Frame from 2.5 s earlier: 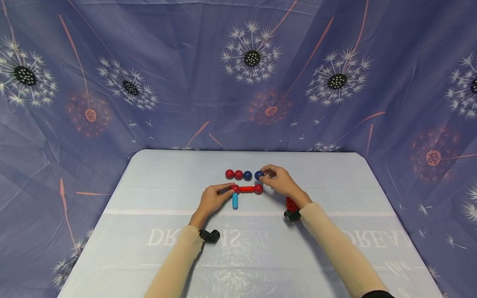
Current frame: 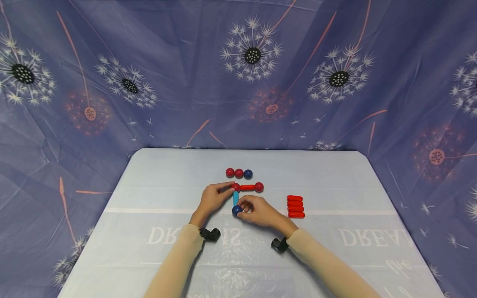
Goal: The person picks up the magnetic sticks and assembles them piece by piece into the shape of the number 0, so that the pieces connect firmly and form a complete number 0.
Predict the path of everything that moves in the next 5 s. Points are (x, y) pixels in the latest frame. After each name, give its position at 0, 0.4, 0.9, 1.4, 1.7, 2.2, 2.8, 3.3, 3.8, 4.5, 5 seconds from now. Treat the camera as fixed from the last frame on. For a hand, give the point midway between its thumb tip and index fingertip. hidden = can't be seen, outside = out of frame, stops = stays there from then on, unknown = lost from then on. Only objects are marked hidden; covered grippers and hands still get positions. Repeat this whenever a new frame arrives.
left hand: (234, 187) (234, 187) (234, 187) (230, 194) (233, 204) (237, 210) stops
right hand: (237, 213) (237, 213) (236, 213) (236, 211) (240, 209) (266, 193) (298, 187) (302, 197) stops

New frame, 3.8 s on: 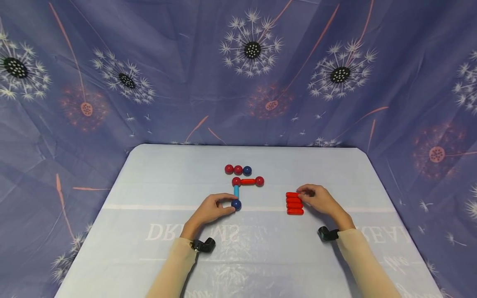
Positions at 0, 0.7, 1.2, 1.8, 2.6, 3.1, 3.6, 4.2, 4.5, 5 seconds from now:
red magnetic stick: (294, 195) (294, 194) (292, 192) (278, 193) (258, 207) (252, 210) (250, 208) (249, 207) (249, 208) (248, 210)
right hand: (300, 196) (301, 197) (299, 195) (284, 196) (264, 209) (257, 212) (255, 210) (255, 209) (256, 211) (254, 215)

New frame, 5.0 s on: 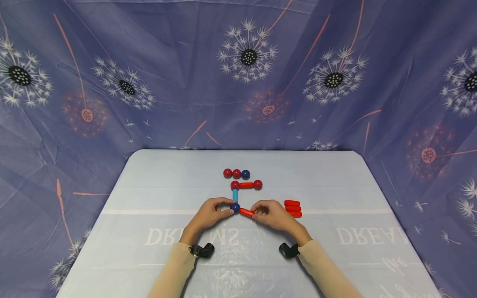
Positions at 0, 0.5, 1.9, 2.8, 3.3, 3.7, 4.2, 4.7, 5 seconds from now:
red magnetic stick: (247, 213) (245, 215) (240, 219) (237, 220) stops
right hand: (253, 217) (250, 221) (242, 223) (238, 224) (237, 224) (237, 223) (238, 219) (240, 203) (242, 190)

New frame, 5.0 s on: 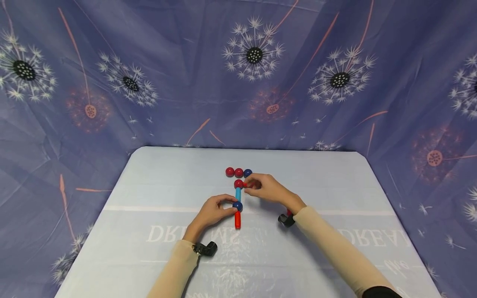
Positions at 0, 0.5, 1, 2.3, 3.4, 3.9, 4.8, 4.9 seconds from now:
blue magnetic ball: (247, 172) (247, 172) (249, 174) (251, 175) (255, 179) (252, 195) (249, 209) (249, 211)
right hand: (244, 189) (250, 173) (250, 173) (251, 175) (255, 181) (252, 197) (249, 212) (249, 214)

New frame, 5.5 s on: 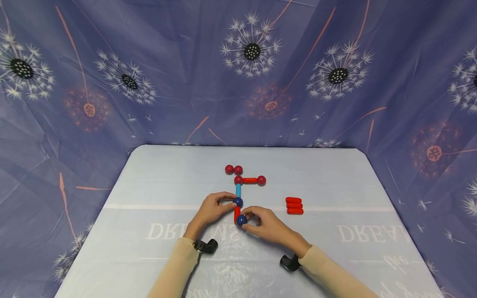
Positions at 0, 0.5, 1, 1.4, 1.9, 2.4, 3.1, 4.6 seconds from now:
blue magnetic ball: (241, 220) (239, 228) stops
left hand: (236, 203) (236, 203) (236, 203) (235, 202) (232, 211) (238, 225) (240, 231) (240, 230)
right hand: (241, 224) (239, 232) (239, 234) (239, 233) (249, 224) (266, 209) (286, 196) (291, 197)

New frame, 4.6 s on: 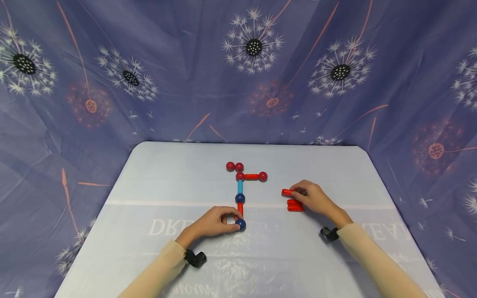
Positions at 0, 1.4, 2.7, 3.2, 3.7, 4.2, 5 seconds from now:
red magnetic stick: (290, 193) (262, 219) (256, 219) stops
right hand: (292, 195) (264, 223) (258, 222) (256, 223) (256, 220) (257, 198) (251, 171)

